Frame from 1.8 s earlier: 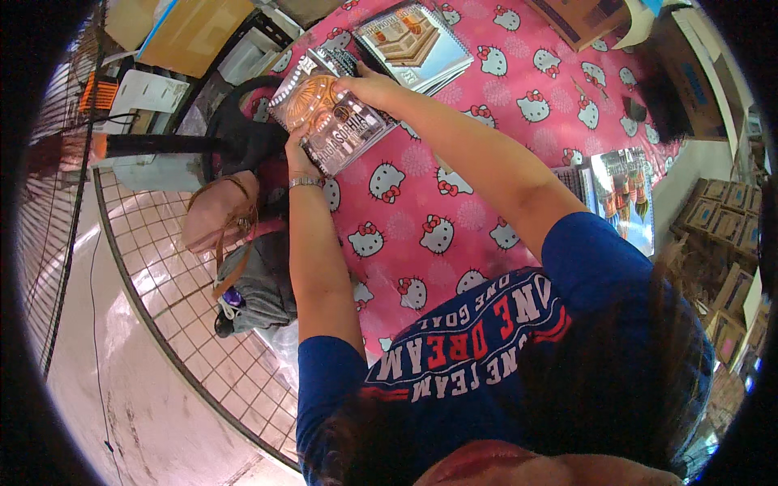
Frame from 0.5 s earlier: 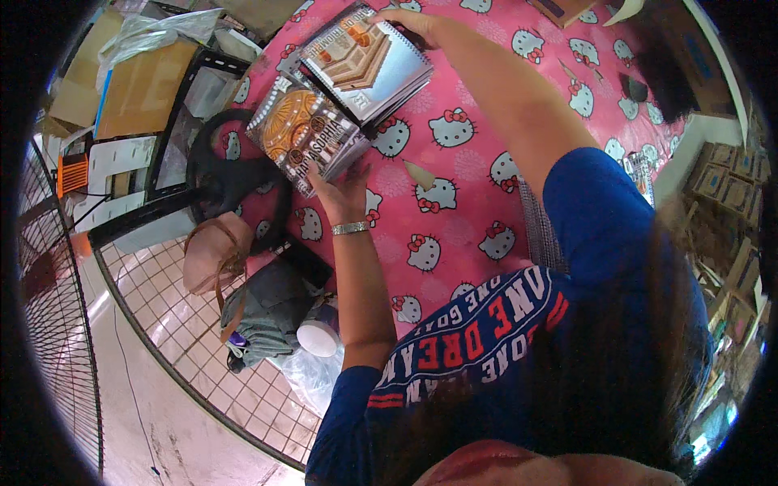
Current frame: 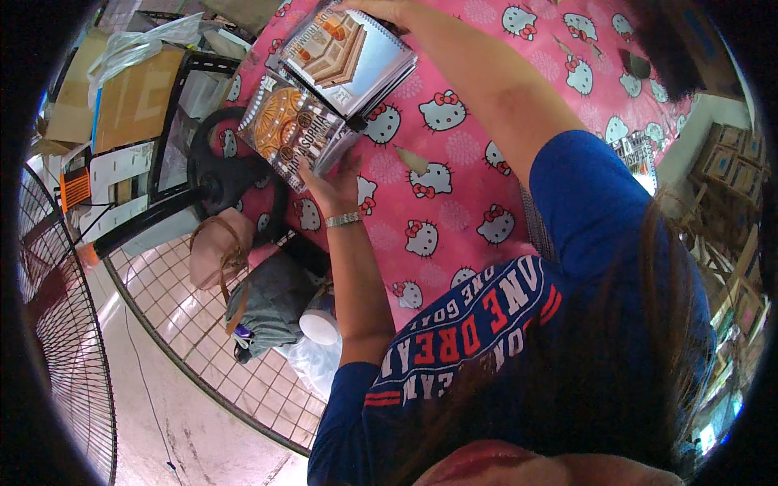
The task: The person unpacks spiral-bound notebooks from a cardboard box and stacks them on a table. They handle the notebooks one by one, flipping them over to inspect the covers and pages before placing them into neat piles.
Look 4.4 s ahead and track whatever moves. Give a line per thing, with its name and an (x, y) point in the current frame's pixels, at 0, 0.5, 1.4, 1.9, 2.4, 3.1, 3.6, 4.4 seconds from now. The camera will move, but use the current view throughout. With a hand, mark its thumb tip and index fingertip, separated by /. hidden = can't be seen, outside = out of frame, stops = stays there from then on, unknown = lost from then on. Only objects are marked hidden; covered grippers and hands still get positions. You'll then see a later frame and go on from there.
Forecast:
stack of Arc de Triomphe notebooks: (348, 58) (354, 58) (430, 18) (426, 29) (417, 40) (425, 55) (426, 50) (380, 38)
left hand: (298, 161)/(328, 139) (296, 160)/(311, 140) (383, 141)/(369, 131) (367, 159)/(366, 140) (457, 150)/(457, 144) (428, 114)/(434, 105) (425, 74)/(450, 76) (355, 40)/(368, 45)
right hand: (335, 0)/(332, 26) outside/(360, 13) outside outside (466, 30)/(491, 56) (495, 44)/(534, 74) (411, 26)/(413, 14) (400, 0)/(405, 35)

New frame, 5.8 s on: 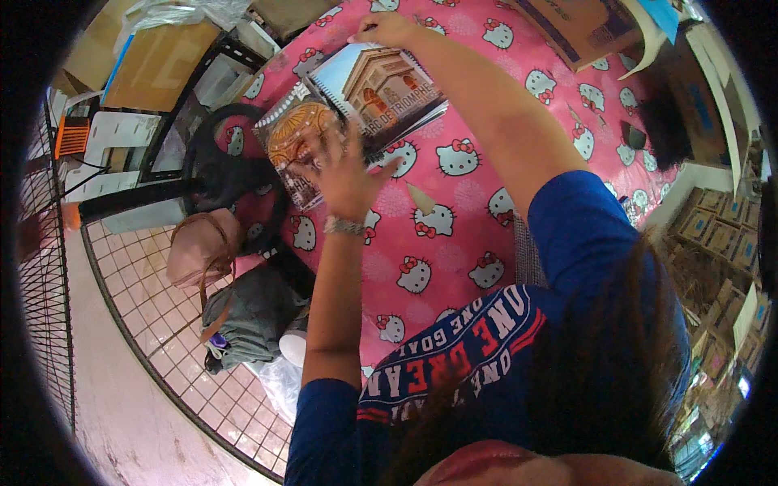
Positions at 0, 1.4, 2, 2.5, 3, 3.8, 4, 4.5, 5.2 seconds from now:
stack of St. Basil's Cathedral notebooks: hidden (544, 235) (517, 239) (518, 240) (522, 243) (496, 273) (504, 268) (416, 257) (407, 251)
left hand: (388, 154)/(350, 115) (566, 252)/(562, 239) (531, 259)/(522, 227) (523, 262)/(514, 229) (511, 264)/(505, 228) (472, 307)/(482, 271) (482, 327)/(487, 277) (396, 280)/(401, 271) (383, 254)/(382, 220)
right hand: (348, 44)/(363, 38) (627, 242)/(593, 229) (604, 229)/(587, 229) (601, 237)/(591, 235) (600, 255)/(586, 236) (557, 319)/(570, 231) (594, 303)/(570, 228) (472, 286)/(471, 242) (441, 298)/(439, 276)

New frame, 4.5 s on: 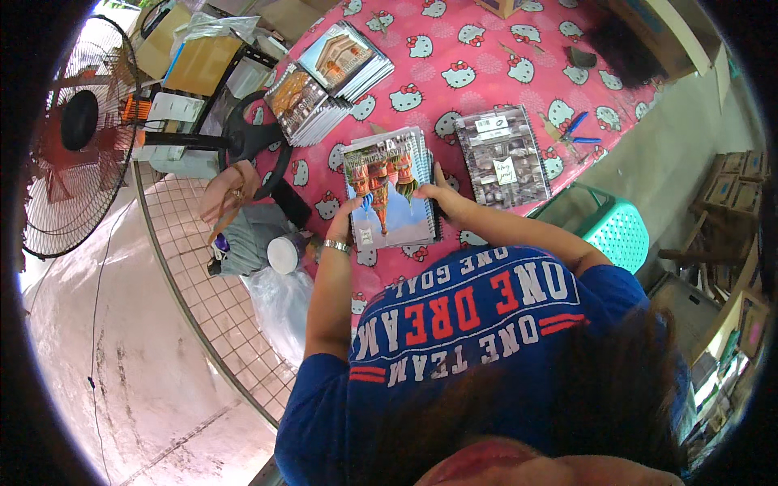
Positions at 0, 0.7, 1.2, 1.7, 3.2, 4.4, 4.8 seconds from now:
stack of St. Basil's Cathedral notebooks: (388, 191) (377, 189) (338, 166) (348, 184) (349, 172) (338, 157) (330, 160)
left hand: (359, 199)/(370, 198) (352, 182)/(359, 163) (324, 180)/(330, 180) (326, 191)/(335, 193) (324, 171)/(332, 176) (327, 175)/(335, 173) (317, 182)/(301, 177)
right hand: (415, 193)/(430, 170) (390, 206)/(404, 203) (344, 153)/(358, 140) (362, 192)/(381, 172) (352, 155)/(367, 162) (347, 143)/(368, 135) (464, 89)/(468, 73)

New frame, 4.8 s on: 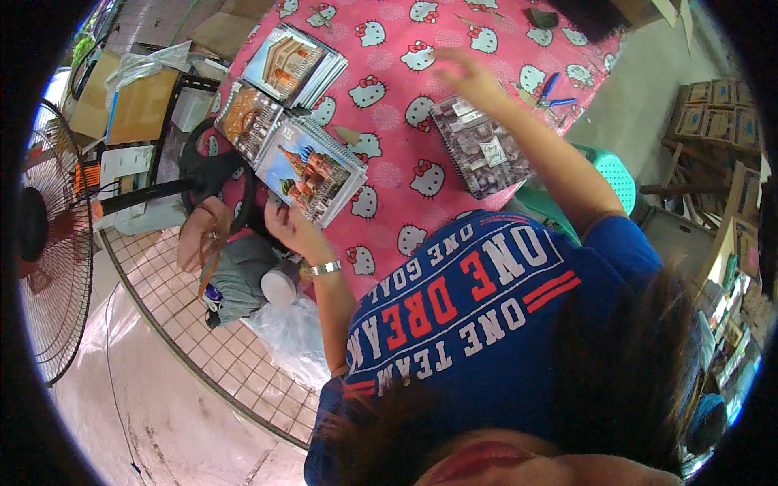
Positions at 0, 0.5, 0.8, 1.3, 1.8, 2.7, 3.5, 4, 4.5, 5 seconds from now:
stack of Parthenon notebooks: (483, 143) (483, 138) (480, 140) (466, 148) (425, 179) (443, 77) (387, 3) (334, 8) (336, 9) (326, 16)
left hand: (295, 202)/(276, 200) (455, 134)/(459, 129) (447, 136)/(455, 128) (422, 137)/(433, 143) (371, 256)/(380, 249) (397, 108)/(375, 96) (351, 28)/(365, 27) (326, 29)/(320, 31) (337, 59)/(356, 59) (349, 49)/(352, 55)
right hand: (434, 72)/(433, 54) (509, 98)/(485, 123) (507, 99)/(481, 128) (488, 115)/(474, 124) (546, 161)/(487, 144) (475, 56)/(444, 73) outside/(387, 11) (332, 9)/(335, 18) (334, 4)/(334, 15) (335, 8)/(342, 2)

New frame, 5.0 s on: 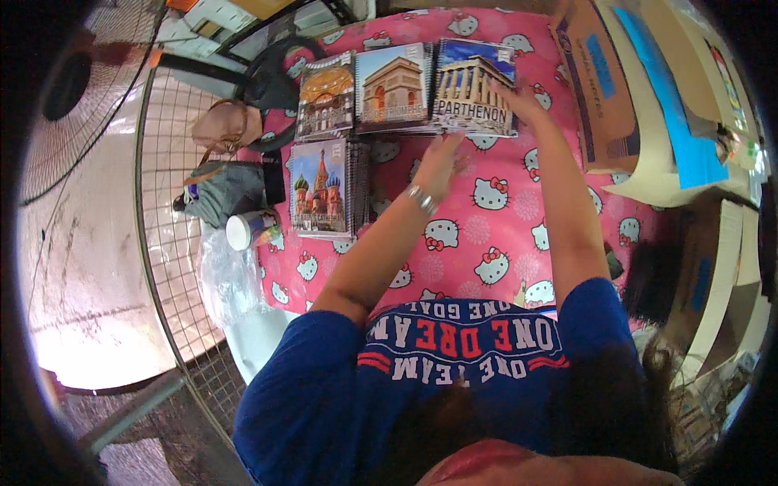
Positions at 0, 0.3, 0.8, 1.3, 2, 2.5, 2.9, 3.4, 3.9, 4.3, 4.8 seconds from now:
stack of St. Basil's Cathedral notebooks: (325, 186) (325, 186) (324, 189) (300, 183) (296, 186) (293, 180) stops
left hand: (457, 134)/(457, 135) (277, 187)/(282, 185) (310, 201)/(322, 199) (273, 190)/(290, 184) (290, 216)/(292, 199) (375, 199)/(385, 184) (452, 249)/(469, 215) unknown
right hand: (493, 83)/(509, 78) (453, 179)/(455, 171) (360, 172)/(366, 172) (319, 173)/(335, 171) (447, 223)/(455, 192) (694, 383)/(700, 372) (734, 369)/(736, 358) (736, 273)/(729, 268) (745, 264)/(734, 259) (752, 274)/(741, 263) (737, 275)/(733, 269)

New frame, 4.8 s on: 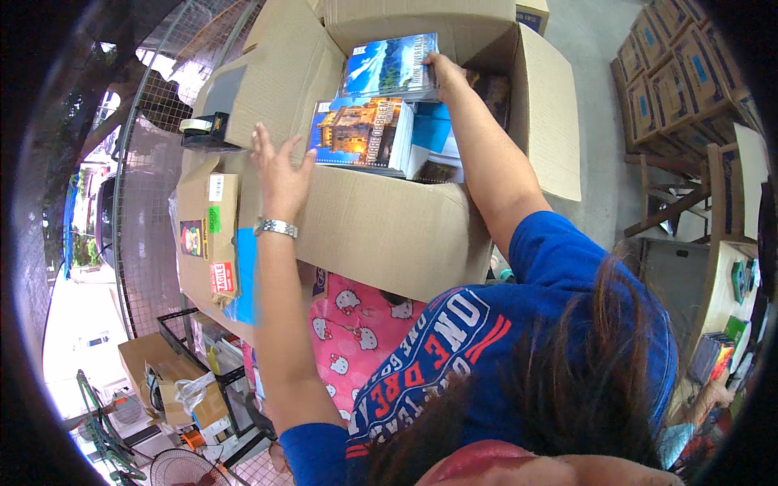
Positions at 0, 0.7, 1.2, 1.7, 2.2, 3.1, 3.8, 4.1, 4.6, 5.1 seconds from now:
stack of Rhine River Falls notebooks: (389, 67) (393, 68) (387, 68) (396, 63) (387, 63) (303, 115) (288, 207) (291, 217) (298, 248) (323, 283)
large open cardboard box: (413, 158) (413, 160) (412, 158) (420, 154) (413, 154) (398, 170) stops
left hand: (313, 155)/(297, 136) (303, 162)/(289, 148) (303, 162)/(290, 147) (307, 151)/(294, 137) (305, 157)/(295, 142) (197, 180)/(259, 142) (242, 255)/(257, 233) (247, 266)/(260, 245) (260, 296)/(272, 274) (290, 330)/(298, 309)
right hand: (422, 58)/(419, 64) (439, 67)/(430, 78) (434, 68)/(430, 72) (449, 76)/(447, 74) (427, 40)/(432, 59) (369, 78)/(361, 70) (322, 162)/(315, 144) (309, 148)/(308, 161) (307, 175)/(301, 195) (331, 260)/(332, 238)

